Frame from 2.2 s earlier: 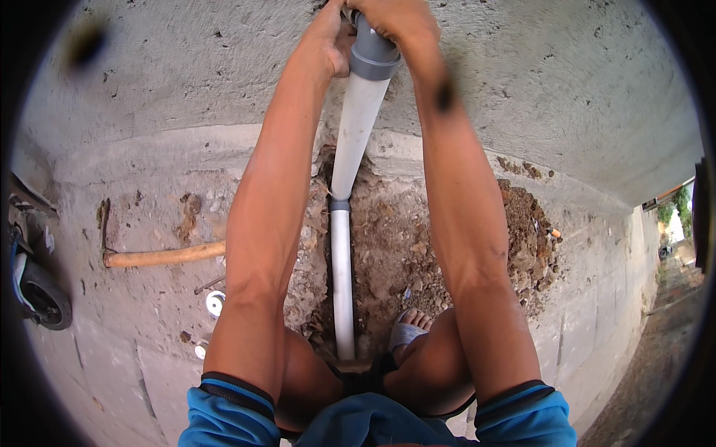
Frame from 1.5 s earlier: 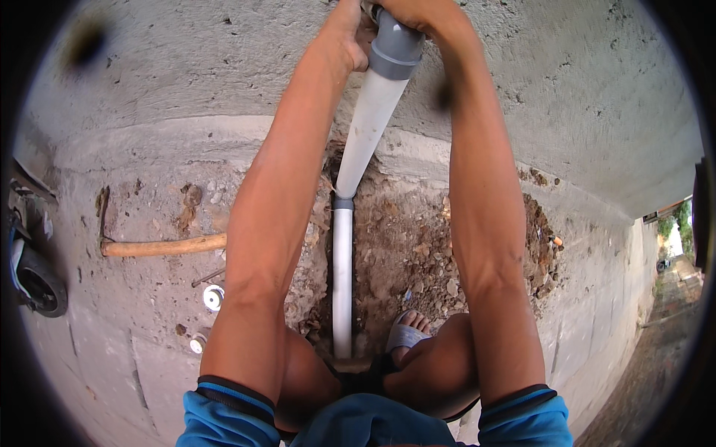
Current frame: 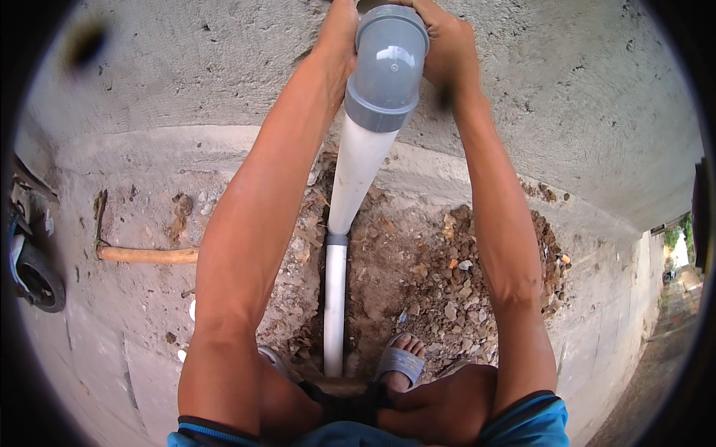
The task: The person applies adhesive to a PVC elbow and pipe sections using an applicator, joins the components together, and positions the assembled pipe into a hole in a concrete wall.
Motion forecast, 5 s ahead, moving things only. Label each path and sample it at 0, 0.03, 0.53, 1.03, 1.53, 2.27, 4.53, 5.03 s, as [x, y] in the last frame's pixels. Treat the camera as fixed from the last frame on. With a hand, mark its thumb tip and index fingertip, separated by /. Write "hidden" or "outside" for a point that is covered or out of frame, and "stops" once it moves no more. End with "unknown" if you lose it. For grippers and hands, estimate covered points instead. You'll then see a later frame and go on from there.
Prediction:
left hand: outside/[395, 3] outside/[395, 3] outside/[386, 6] outside/[389, 15] outside outside outside unknown
right hand: [397, 11]/[403, 3] [398, 8]/[406, 2] [392, 3]/[409, 11] [386, 2]/[398, 8] [382, 8]/[393, 13] [392, 2]/[407, 10] unknown

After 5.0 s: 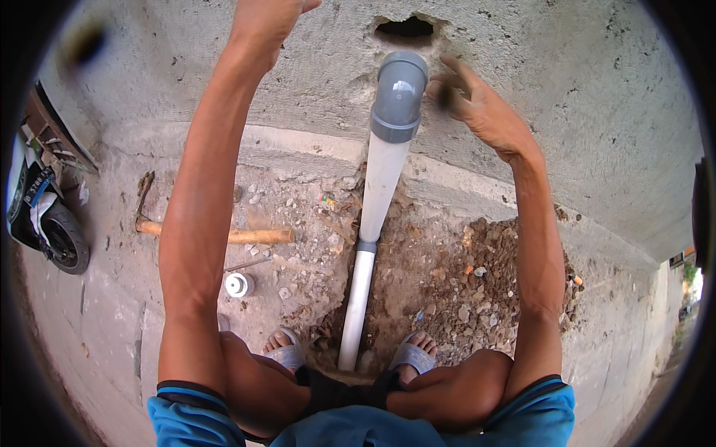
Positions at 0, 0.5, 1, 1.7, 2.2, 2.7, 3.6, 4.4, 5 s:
left hand: outside [351, 2]/[346, 11] [362, 1]/outside [344, 0]/[355, 4] [350, 3]/[359, 8] [361, 6]/[364, 11] [436, 55]/[418, 70] [408, 56]/[398, 82] [412, 115]/[377, 92]
right hand: [432, 98]/[449, 64] [453, 58]/[427, 70] [449, 43]/[419, 58] [426, 56]/[402, 64] [433, 57]/[407, 66] [435, 55]/[409, 64] [438, 59]/[417, 62] [460, 53]/[428, 68] [479, 31]/[467, 35]

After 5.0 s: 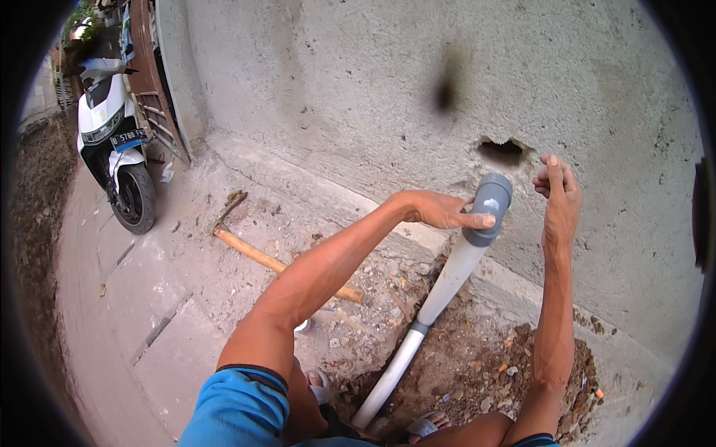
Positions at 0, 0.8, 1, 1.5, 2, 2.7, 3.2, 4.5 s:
long white PVC pipe with gray elbow: [469, 251] [454, 251] stops
short white PVC pipe piece: hidden outside outside [344, 162] [348, 313] [357, 323] [363, 279] [550, 170]
medium white PVC pipe with gray elbow: hidden hidden hidden [198, 146] [261, 294] [260, 288] [289, 272] [292, 232]
left hand: [491, 226]/[466, 198] outside outside [225, 197]/[205, 143] [269, 324]/[252, 293] [279, 314]/[260, 275] [287, 305]/[272, 276] [290, 248]/[285, 224]
right hand: [550, 161]/[541, 162] outside unknown

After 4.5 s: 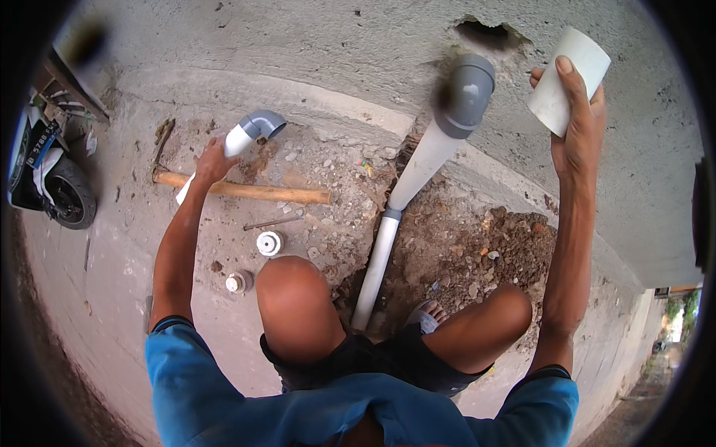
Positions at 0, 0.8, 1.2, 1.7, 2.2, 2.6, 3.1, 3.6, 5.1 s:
long white PVC pipe with gray elbow: [441, 143] [441, 143] [452, 189] [416, 222] [423, 229] [416, 229] [364, 257] [371, 254] [428, 281]
short white PVC pipe piece: [568, 82] [552, 76] [514, 57] [461, 141] [484, 147] [473, 146] [435, 146] [440, 146] [492, 188]
medium white PVC pipe with gray elbow: [235, 143] [267, 153] stops
left hand: [237, 161]/[225, 135] [372, 65]/[360, 60] [513, 149]/[473, 148] [476, 241]/[426, 199] [489, 234]/[432, 182] [485, 231]/[423, 180] [357, 216]/[347, 192] [359, 209]/[364, 191] [478, 272]/[425, 201]
right hand: [560, 64]/[562, 60] [567, 77]/[559, 57] [541, 54]/[527, 42] [482, 127]/[446, 103] [503, 130]/[479, 109] [504, 110]/[470, 101] [446, 115]/[418, 104] [451, 125]/[425, 110] [521, 138]/[487, 129]

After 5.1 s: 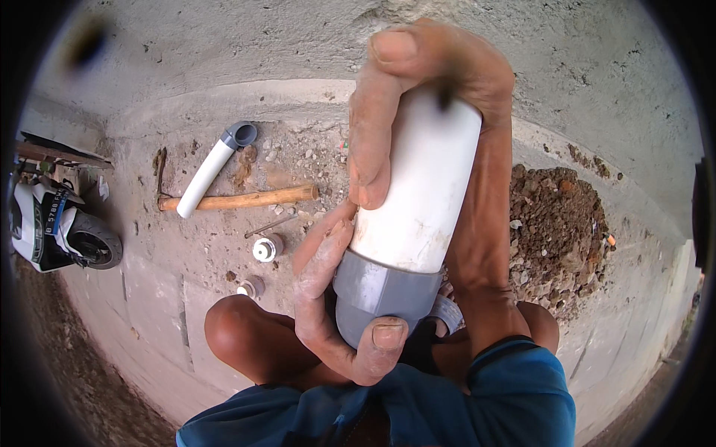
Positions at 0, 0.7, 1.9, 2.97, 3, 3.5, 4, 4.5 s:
long white PVC pipe with gray elbow: [378, 304] [401, 274] [361, 261] [428, 218] [450, 216] [416, 98] [429, 93] [428, 114]
short white PVC pipe piece: [417, 184] [429, 153] [385, 146] [466, 130] [519, 146] outside outside outside
left hand: [389, 328]/[323, 220] [369, 292]/[323, 183] [380, 291]/[305, 202] [501, 233]/[393, 131] [523, 243]/[417, 129] [499, 28]/outside [485, 90]/[392, 29] [476, 115]/[371, 41]
right hand: [467, 80]/[377, 88] outside [460, 33]/[353, 75] [506, 74]/[451, 66] [502, 89]/[452, 83] [381, 175]/[406, 152] [634, 108]/[617, 101] [595, 29]/[581, 54]

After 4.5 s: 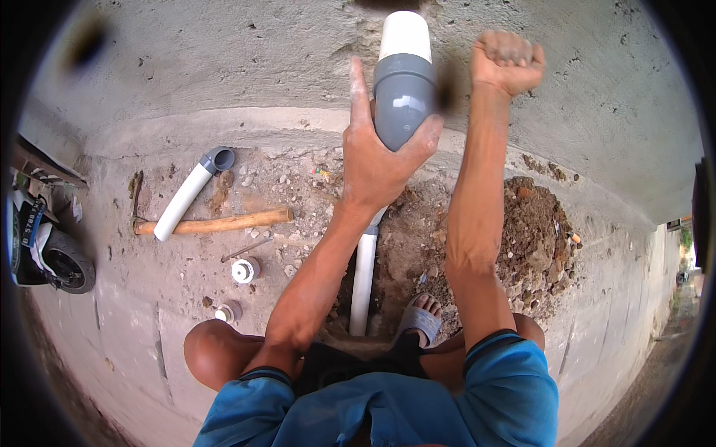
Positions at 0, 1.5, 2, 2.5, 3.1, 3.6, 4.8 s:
long white PVC pipe with gray elbow: [401, 129] [413, 145] [433, 146] [413, 139] [412, 140] [401, 134] [447, 151]
short white PVC pipe piece: [405, 36] [406, 35] [420, 43] [396, 32] [398, 34] hidden [440, 48]
left hand: [439, 126]/[354, 71] [445, 167]/[414, 125] [459, 173]/[432, 129] [443, 164]/[415, 119] [441, 165]/[412, 117] [433, 158]/[383, 105] [490, 159]/[435, 101]
right hand: [540, 49]/[527, 72] [404, 43]/[420, 28] [419, 32]/[408, 49] [391, 26]/[385, 50] [396, 26]/[403, 39] [369, 9]/[375, 22] [414, 58]/[436, 41]

